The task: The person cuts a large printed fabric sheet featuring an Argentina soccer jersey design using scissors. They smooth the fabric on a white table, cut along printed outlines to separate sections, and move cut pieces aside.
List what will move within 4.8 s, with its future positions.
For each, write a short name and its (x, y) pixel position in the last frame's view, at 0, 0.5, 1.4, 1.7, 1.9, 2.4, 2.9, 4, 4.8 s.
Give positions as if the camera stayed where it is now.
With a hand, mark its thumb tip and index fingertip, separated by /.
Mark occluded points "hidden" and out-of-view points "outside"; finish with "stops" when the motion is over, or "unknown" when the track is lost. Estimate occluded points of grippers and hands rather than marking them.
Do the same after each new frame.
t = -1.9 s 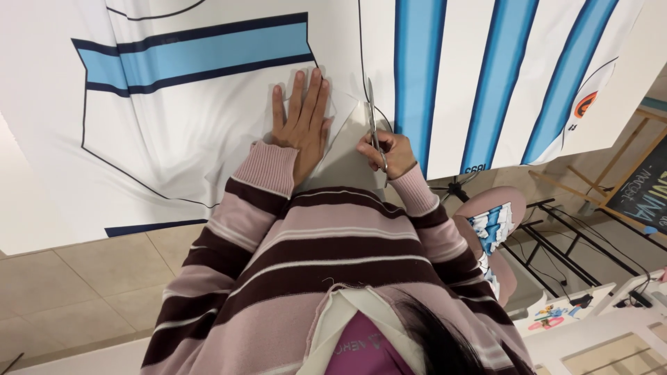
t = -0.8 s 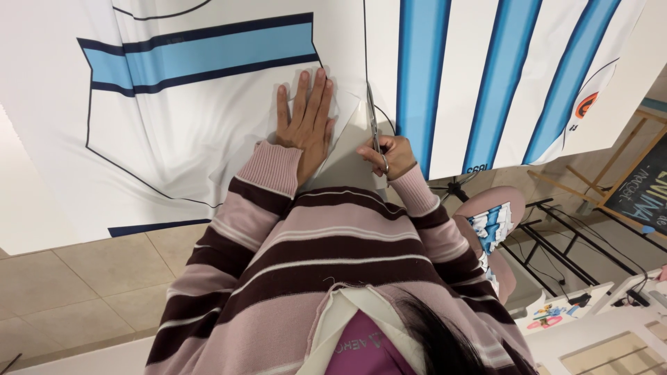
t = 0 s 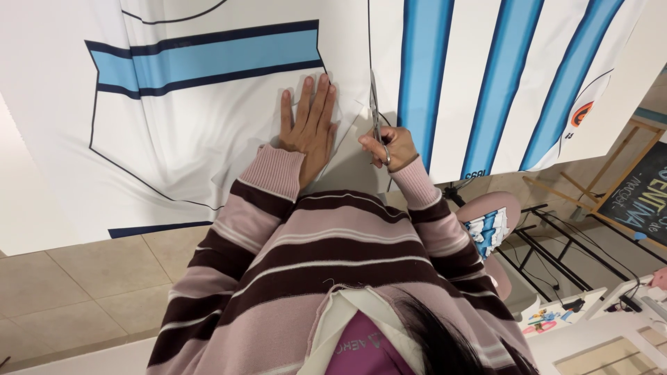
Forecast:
metal scissors: (376, 123) (375, 110) (377, 94) (377, 92) (378, 92) (381, 72) (380, 70) (381, 35) (384, 29)
right hand: (361, 138)/(368, 150) (361, 121)/(363, 138) (363, 103)/(363, 123) (362, 102)/(364, 118) (361, 104)/(366, 119) (365, 81)/(367, 104) (366, 80)/(371, 103) (367, 39)/(366, 71) (367, 33)/(371, 66)

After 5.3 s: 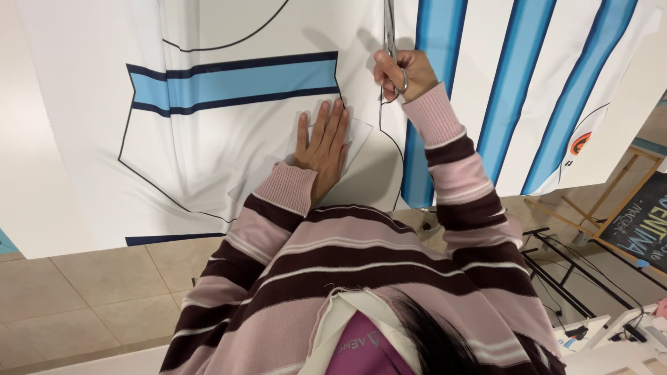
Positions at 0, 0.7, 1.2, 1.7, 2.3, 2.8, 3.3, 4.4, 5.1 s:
metal scissors: (392, 48) (397, 33) (399, 9) (401, 4) (554, 77) (535, 161) (387, 171) (381, 134) (383, 121)
white fabric sheet with blue-striped jersey print: (360, 94) (360, 94) (360, 94) (360, 94) (352, 79) (357, 97) (371, 113) (364, 96) (364, 96)
left hand: (344, 146)/(343, 111) (346, 147)/(345, 112) (346, 147)/(346, 112) (347, 144)/(346, 109) (251, 51)/outside (267, 161)/(254, 120) (343, 169)/(347, 126) (341, 158)/(359, 130) (341, 160)/(361, 132)
right hand: (376, 52)/(381, 82) (379, 36)/(386, 67) (387, 9)/(380, 43) (379, 7)/(386, 39) (518, 76)/(561, 73) (505, 153)/(537, 159) (383, 185)/(380, 180) (370, 149)/(372, 159) (374, 132)/(373, 149)

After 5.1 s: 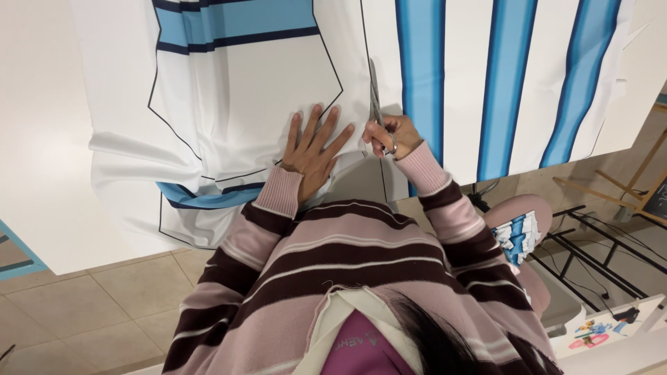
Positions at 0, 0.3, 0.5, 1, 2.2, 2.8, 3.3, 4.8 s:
metal scissors: (376, 110) (377, 107) (376, 107) (376, 90) (376, 69) (375, 62) (386, 75) (364, 133)
white fabric sheet with blue-striped jersey print: (354, 89) (354, 89) (354, 89) (354, 89) (354, 89) (354, 89) (350, 78) (343, 108)
left hand: (338, 155)/(352, 124) (338, 156)/(352, 125) (339, 156)/(352, 125) (339, 157)/(353, 127) (338, 157)/(353, 128) (338, 157)/(353, 127) (338, 129)/(340, 95) (330, 121)/(340, 87)
right hand: (367, 123)/(369, 141) (366, 122)/(371, 137) (364, 122)/(374, 136) (363, 102)/(368, 120) (360, 82)/(372, 101) (359, 75)/(372, 98) (371, 84)/(377, 91) (357, 145)/(356, 153)

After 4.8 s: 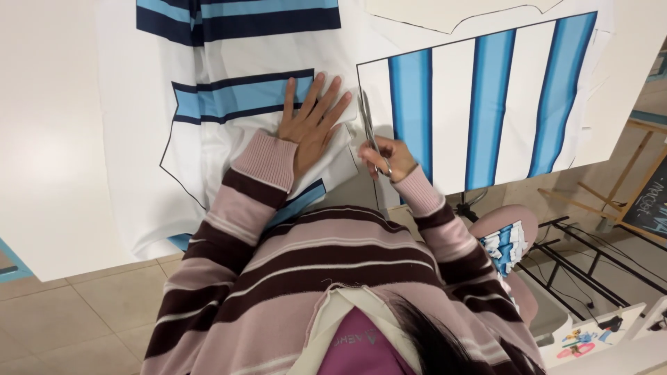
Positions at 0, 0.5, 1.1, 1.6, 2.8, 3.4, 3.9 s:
metal scissors: (371, 138) (369, 112) (370, 110) (366, 110) outside (456, 8) (560, 66)
white fabric sheet with blue-striped jersey print: (352, 112) (357, 112) (357, 112) (350, 105) outside (349, 13) (320, 44)
left hand: (338, 125)/(350, 93) (343, 127)/(357, 98) (341, 126)/(357, 96) (331, 117)/(344, 88) (211, 37)/outside (196, 54)/(146, 14) (224, 120)/(206, 87)
right hand: (364, 149)/(362, 157) (358, 122)/(357, 138) (355, 121)/(362, 134) (352, 126)/(356, 133) outside (449, 19)/outside (544, 63)/(544, 60)

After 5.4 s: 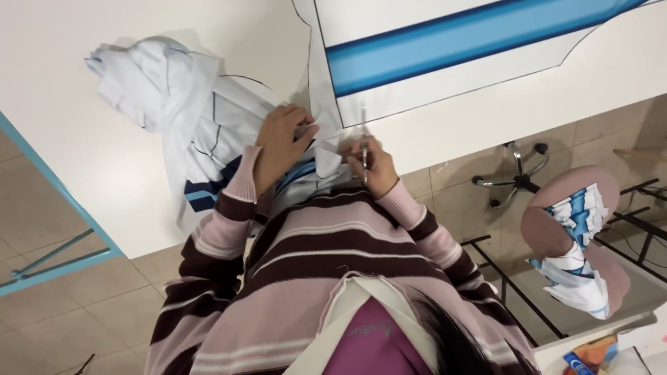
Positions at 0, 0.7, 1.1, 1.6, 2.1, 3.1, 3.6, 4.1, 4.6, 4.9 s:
metal scissors: (365, 149) (390, 121) (394, 119) (392, 118) (410, 130) (366, 137) (395, 126) stops
white fabric sheet with blue-striped jersey print: (339, 89) (345, 94) (345, 91) (343, 92) (335, 98) (338, 99) (369, 86) (357, 86) (360, 86) (353, 90)
left hand: (317, 129)/(308, 127) (328, 114)/(336, 93) (303, 94)/(316, 104) (337, 116)/(323, 82) (338, 147)/(329, 129) (334, 147)/(335, 129) (358, 156)/(376, 113) (335, 122)/(350, 102) (259, 141)/(268, 123) (359, 143)/(346, 120)
right hand: (348, 163)/(354, 154) (366, 128)/(379, 128) (370, 126)/(382, 126) (370, 129)/(382, 126) (391, 141)/(398, 125) (350, 154)/(349, 132) (380, 142)/(379, 128) (375, 138)/(382, 130) stops

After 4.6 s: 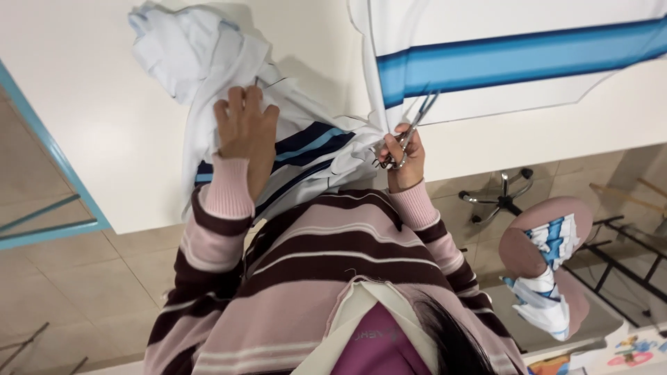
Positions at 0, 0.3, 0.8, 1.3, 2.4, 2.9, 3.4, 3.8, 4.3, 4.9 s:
metal scissors: (412, 129) (412, 131) (527, 101) (439, 175) (381, 172) (381, 172) (381, 157) (382, 158) (382, 155) (383, 152)
white fabric sheet with blue-striped jersey print: (384, 83) (375, 86) (374, 89) (374, 97) stops
left hand: (270, 125)/(282, 107) (373, 143)/(363, 117) (357, 140)/(352, 108) (366, 147)/(367, 144) (365, 142)/(362, 138) (363, 142)/(361, 139) (363, 145)/(360, 143) (363, 146)/(360, 144) (363, 149)/(357, 146) (364, 152)/(354, 146)
right hand: (389, 137)/(397, 130) (388, 140)/(396, 133) (509, 116)/(527, 98) (432, 176)/(430, 167) (365, 182)/(372, 190) (365, 183)/(374, 192) (366, 169)/(372, 179) (367, 173)/(376, 183) (368, 169)/(376, 180) (368, 165)/(377, 176)

